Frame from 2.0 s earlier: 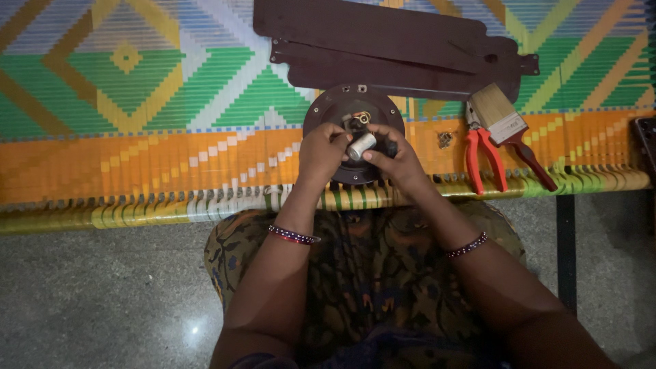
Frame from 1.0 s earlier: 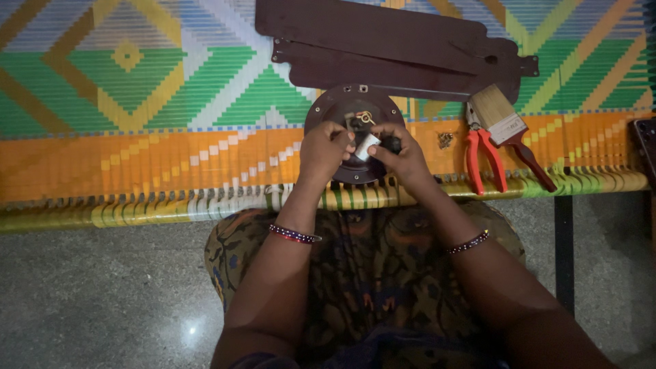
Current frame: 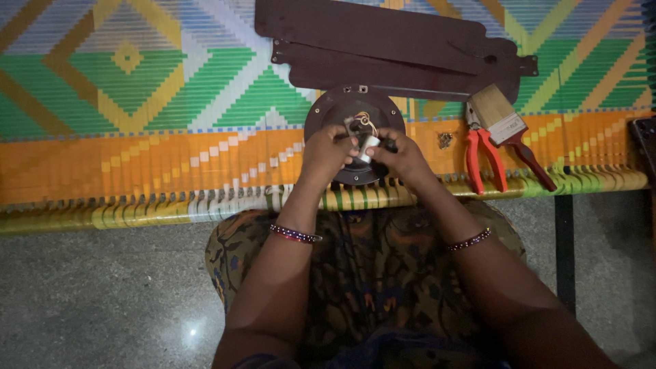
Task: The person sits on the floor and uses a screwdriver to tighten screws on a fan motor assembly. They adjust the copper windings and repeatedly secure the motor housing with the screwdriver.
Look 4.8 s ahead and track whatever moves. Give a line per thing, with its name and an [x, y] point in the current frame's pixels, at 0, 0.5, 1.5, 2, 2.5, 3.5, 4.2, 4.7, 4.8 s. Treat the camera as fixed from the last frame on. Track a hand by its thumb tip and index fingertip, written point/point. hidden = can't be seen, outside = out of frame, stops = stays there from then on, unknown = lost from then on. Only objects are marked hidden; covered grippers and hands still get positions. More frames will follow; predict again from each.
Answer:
white cylindrical capacitor with wires: [369, 149] [370, 150] [376, 143] stops
black-handled screwdriver: [390, 151] [392, 150] [396, 158] [399, 161] [398, 159] [387, 164] [390, 171] stops
left hand: [355, 140]/[351, 133] [354, 137]/[349, 133] [353, 130]/[350, 132] [360, 137]/[357, 135] [359, 136]/[357, 137] [366, 149]/[357, 146] [364, 150]/[353, 131] [363, 151]/[355, 136] [362, 152]/[360, 147]
right hand: [368, 151]/[371, 136] [372, 150]/[375, 141] [381, 137]/[383, 136] [387, 132]/[386, 130] [384, 136]/[384, 129] [377, 139]/[383, 128] [383, 135]/[387, 132] stops

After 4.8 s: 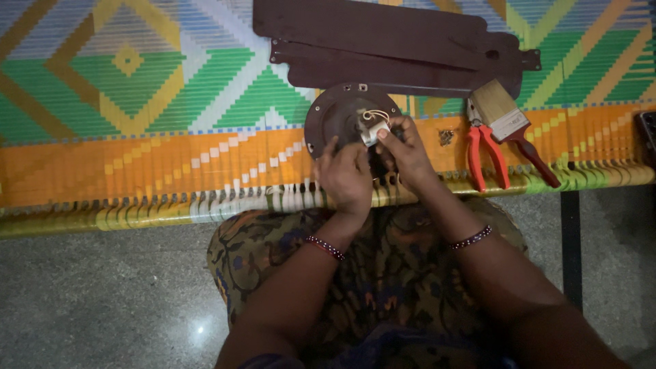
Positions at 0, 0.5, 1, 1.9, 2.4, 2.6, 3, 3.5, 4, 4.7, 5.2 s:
white cylindrical capacitor with wires: [375, 133] [372, 134] [369, 135] [365, 136] [362, 136] [359, 137] [345, 130] [342, 120] stops
left hand: [362, 148]/[360, 143] [362, 149]/[356, 146] [360, 148]/[351, 141] [371, 143]/[366, 139] [368, 147]/[356, 136] [358, 139]/[345, 124] [340, 127]/[330, 120] [336, 123]/[333, 111] [336, 128]/[336, 103] [343, 143]/[335, 107] [349, 146]/[335, 100]
right hand: [382, 132]/[387, 126] [380, 132]/[382, 129] [377, 135]/[382, 132] [372, 139]/[376, 132] [367, 145]/[375, 136] [364, 151]/[374, 136] [376, 144]/[381, 133] [372, 139]/[376, 121] [367, 148]/[373, 118] [369, 148]/[373, 119] [370, 142]/[376, 127]

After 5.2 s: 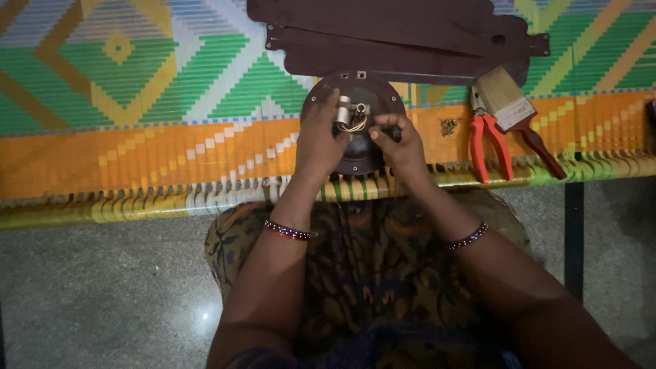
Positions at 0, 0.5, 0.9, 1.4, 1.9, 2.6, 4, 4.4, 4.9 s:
white cylindrical capacitor with wires: [343, 111] [345, 106] [345, 105] [349, 102] [347, 99] [350, 99] [372, 112] stops
black-handled screwdriver: [391, 162] [390, 165] [389, 168] [388, 164] [388, 164] [390, 165] [391, 133] [389, 131] [394, 128]
left hand: [349, 137]/[335, 89] [349, 130]/[337, 87] [348, 127]/[338, 87] [346, 129]/[339, 84] [330, 121]/[329, 99] [334, 120]/[333, 94] [347, 114]/[340, 107] stops
right hand: [370, 133]/[377, 118] [368, 138]/[368, 127] [371, 135]/[370, 121] [371, 138]/[372, 129] [374, 133]/[377, 109] [372, 138]/[370, 125] [372, 131]/[377, 115] [372, 129]/[379, 115] [375, 127]/[386, 110]

